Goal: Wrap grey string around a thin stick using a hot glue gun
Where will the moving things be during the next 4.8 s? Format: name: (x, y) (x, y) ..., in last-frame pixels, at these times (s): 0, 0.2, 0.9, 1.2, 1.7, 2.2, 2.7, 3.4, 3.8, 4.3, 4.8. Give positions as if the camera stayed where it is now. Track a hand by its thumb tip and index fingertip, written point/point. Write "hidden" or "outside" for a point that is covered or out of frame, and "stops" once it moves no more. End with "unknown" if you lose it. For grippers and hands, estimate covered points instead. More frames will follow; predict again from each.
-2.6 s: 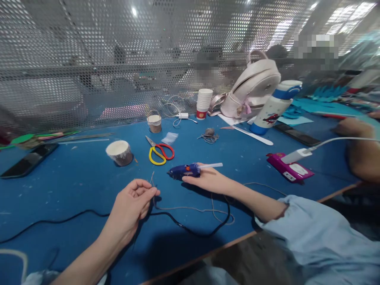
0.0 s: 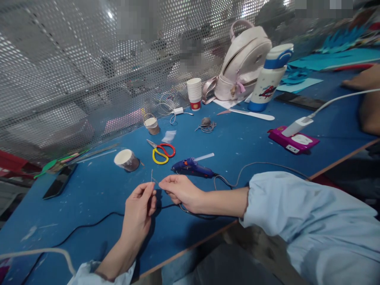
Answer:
blue hot glue gun: (189, 167) (189, 167) (189, 167) (189, 167) (189, 167) (189, 167) (189, 167) (185, 165) (181, 171) (181, 171) (180, 174)
long grey string: (196, 215) (196, 215) (197, 216) (197, 216) (197, 216) (197, 216) (162, 200) (195, 198) (198, 200) stops
right hand: (158, 184)/(165, 186) (158, 184)/(165, 186) (159, 185)/(164, 186) (159, 184)/(164, 187) (159, 185)/(165, 187) (158, 186)/(165, 189) (167, 208)/(169, 208) (184, 170)/(188, 171) (179, 180)/(185, 182) (177, 181)/(188, 180) (178, 185)/(189, 182)

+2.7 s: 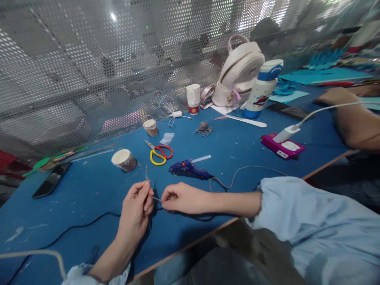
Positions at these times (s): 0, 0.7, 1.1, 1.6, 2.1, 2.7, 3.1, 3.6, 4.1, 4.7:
blue hot glue gun: (186, 169) (183, 166) (179, 172) (179, 171) (178, 175) (178, 171) (178, 175) stops
thin stick wrapped with string: (146, 177) (149, 178) (152, 178) (153, 179) stops
long grey string: (159, 199) (191, 199) (194, 201) stops
left hand: (152, 182)/(149, 185) (153, 183)/(150, 185) (156, 183)/(153, 187) (157, 183)/(154, 187) (157, 183)/(154, 189) (158, 184)/(154, 190) stops
right hand: (164, 208)/(166, 208) (181, 171)/(185, 173) (176, 180)/(182, 182) (175, 181)/(185, 180) (175, 185)/(186, 183) (176, 181)/(186, 181) (175, 185)/(186, 182) stops

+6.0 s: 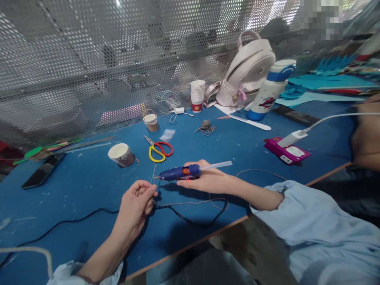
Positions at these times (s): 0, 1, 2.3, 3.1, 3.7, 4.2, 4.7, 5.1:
blue hot glue gun: (180, 173) (191, 163) stops
long grey string: (193, 203) (191, 202) (167, 204) (166, 205) (166, 206) (166, 206) (165, 200) (165, 199)
right hand: (177, 184)/(187, 181) (211, 171)/(222, 176) (151, 185)/(156, 185) (152, 185)/(156, 188) (152, 187)/(157, 188) (152, 188)/(157, 189) (155, 182)/(159, 184) (156, 181)/(160, 181)

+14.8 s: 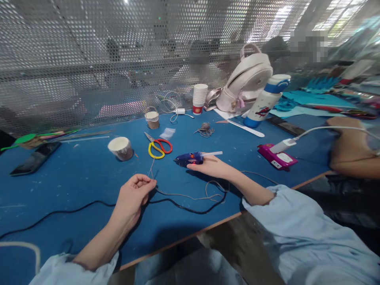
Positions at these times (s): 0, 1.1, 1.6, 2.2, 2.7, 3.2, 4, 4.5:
long grey string: (190, 198) (181, 205) stops
left hand: (159, 180)/(149, 181) (154, 178)/(145, 178) (152, 176)/(142, 180) (151, 175)/(146, 182) (149, 174)/(149, 177) (153, 175)/(147, 183) stops
right hand: (188, 165)/(190, 166) (152, 180)/(157, 181) stops

